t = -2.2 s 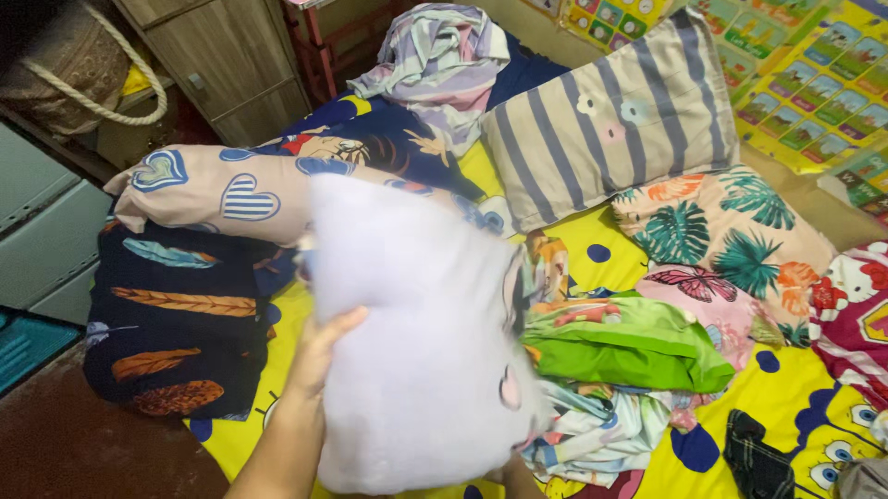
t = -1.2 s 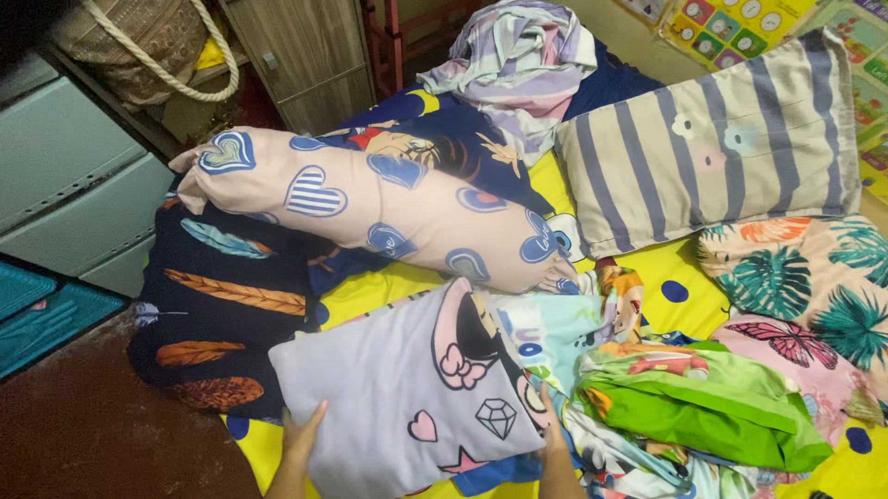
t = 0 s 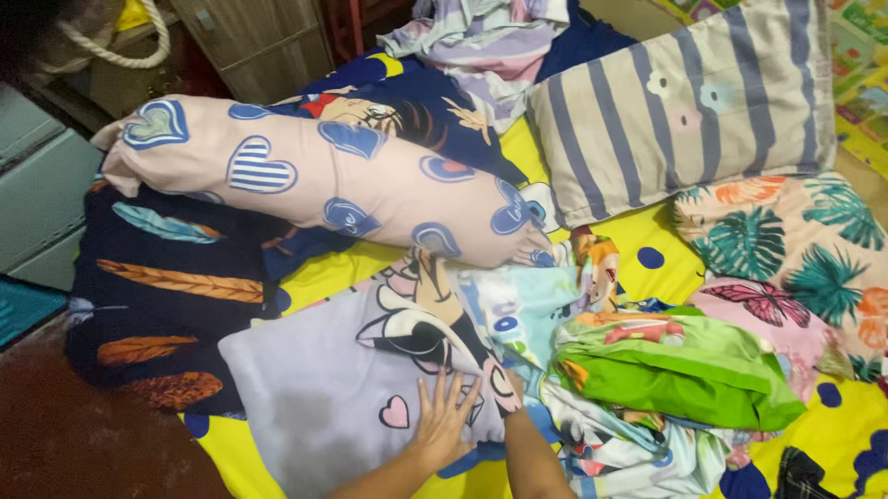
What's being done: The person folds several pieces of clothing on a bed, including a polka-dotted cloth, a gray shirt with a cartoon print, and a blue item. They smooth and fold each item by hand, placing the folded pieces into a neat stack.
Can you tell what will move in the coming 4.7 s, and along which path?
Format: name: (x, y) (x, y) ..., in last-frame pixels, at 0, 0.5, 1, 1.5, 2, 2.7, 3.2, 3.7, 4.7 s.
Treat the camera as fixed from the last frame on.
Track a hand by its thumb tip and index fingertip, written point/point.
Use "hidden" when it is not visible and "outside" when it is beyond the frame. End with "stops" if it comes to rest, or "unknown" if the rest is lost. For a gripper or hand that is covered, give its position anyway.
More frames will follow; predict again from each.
lavender cartoon-print pillow: (365, 388) (484, 375) stops
blue and green printed sheet: (624, 384) (642, 408) (611, 409) (613, 391) (584, 393) (604, 302) (597, 312) (610, 354) (598, 376)
left hand: (474, 449)/(476, 381) (466, 429)/(463, 362) (582, 460)/(582, 392) (625, 450)/(633, 422) (573, 361)/(586, 345) (522, 252)/(526, 270) (627, 284)/(647, 295) (649, 410)/(688, 342) (786, 467)/(797, 442)
right hand: (484, 379)/(491, 359) (755, 406)/(768, 402) (706, 486)/(686, 454) (595, 478)/(620, 437) (631, 406)/(642, 399) (810, 361)/(817, 349) (605, 382)/(642, 354) (772, 394)/(731, 374) (805, 451)/(789, 445)

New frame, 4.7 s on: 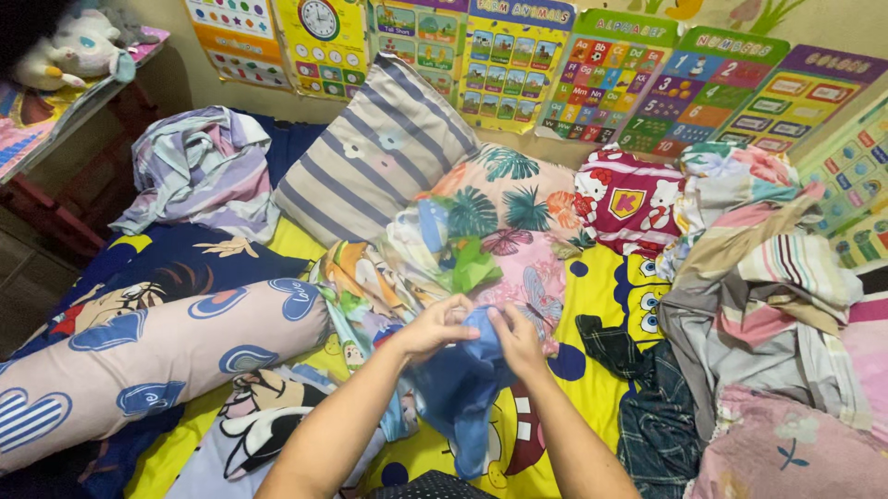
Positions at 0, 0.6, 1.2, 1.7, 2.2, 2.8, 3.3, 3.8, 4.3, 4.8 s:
blue and green printed sheet: (437, 353) (448, 337) (428, 338) (435, 343) (455, 342) (458, 351) (449, 336) (451, 343) (452, 341) (459, 342)
left hand: (473, 334)/(473, 316) (376, 314)/(381, 303) (456, 329)/(454, 320) (449, 331)/(446, 314) (460, 358)/(462, 352) (420, 361)/(420, 356) (433, 370)/(428, 359) (458, 354)/(457, 354) (439, 355)/(434, 347) (454, 338)/(449, 331)
right hand: (493, 315)/(491, 317) (661, 292)/(656, 295) (456, 358)/(458, 326) (455, 347)/(455, 337) (556, 297)/(556, 291) (658, 312)/(668, 308) (520, 340)/(512, 321) (546, 364)/(568, 322) (529, 341)/(527, 342) (549, 339)/(551, 337)

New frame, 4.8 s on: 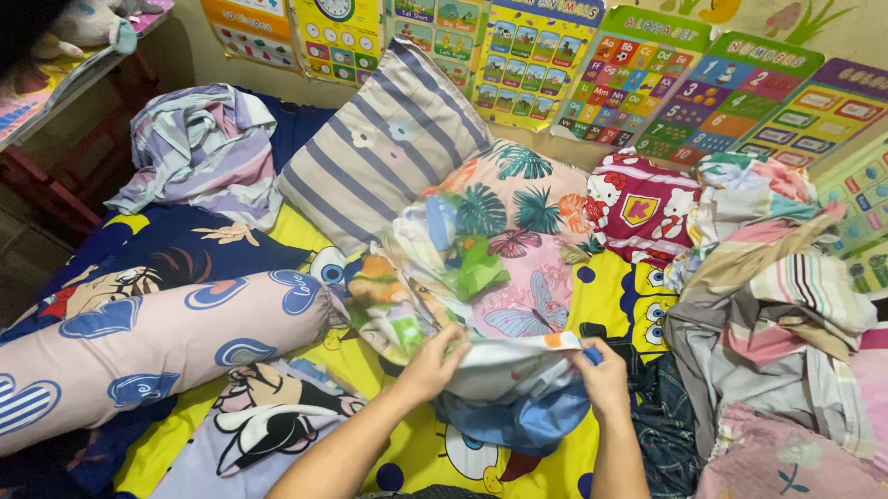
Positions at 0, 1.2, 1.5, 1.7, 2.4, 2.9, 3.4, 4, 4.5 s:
blue and green printed sheet: (472, 349) (502, 354) (454, 346) (443, 340) (491, 344) (440, 341) (476, 350) (460, 352) (443, 350)
left hand: (468, 347)/(463, 338) (390, 315)/(395, 307) (461, 362)/(469, 348) (457, 357)/(460, 338) (377, 318)/(385, 295) (451, 361)/(465, 343) (376, 308)/(382, 293) (400, 361)/(396, 339) (474, 341)/(479, 329)
right hand: (566, 350)/(568, 347) (679, 348)/(686, 345) (506, 373)/(528, 338) (490, 356)/(484, 346) (652, 332)/(652, 330) (487, 361)/(481, 347) (619, 335)/(625, 324) (564, 328)/(587, 315) (517, 333)/(511, 319)

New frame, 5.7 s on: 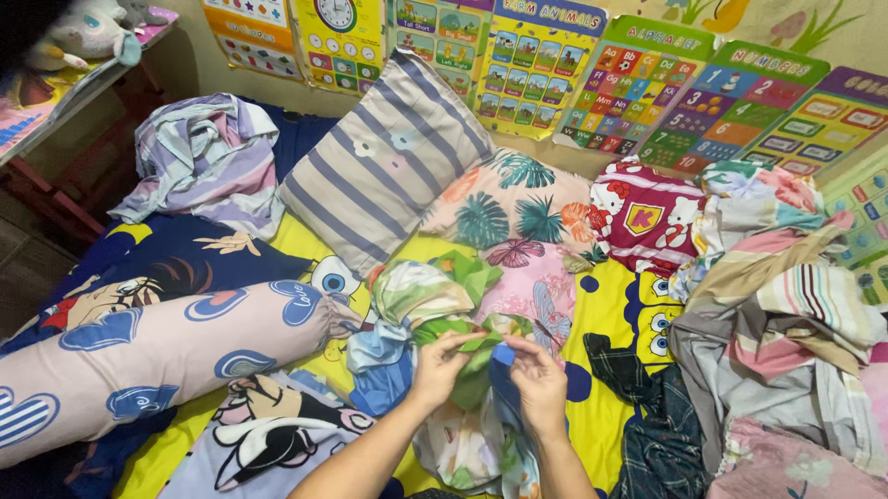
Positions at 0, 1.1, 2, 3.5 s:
left hand: (472, 355)/(482, 335) (492, 356)/(500, 348) (483, 364)/(490, 348) (467, 370)/(462, 362)
right hand: (511, 368)/(513, 342) (498, 349)/(503, 343) (494, 354)/(495, 333) (491, 335)/(491, 333)

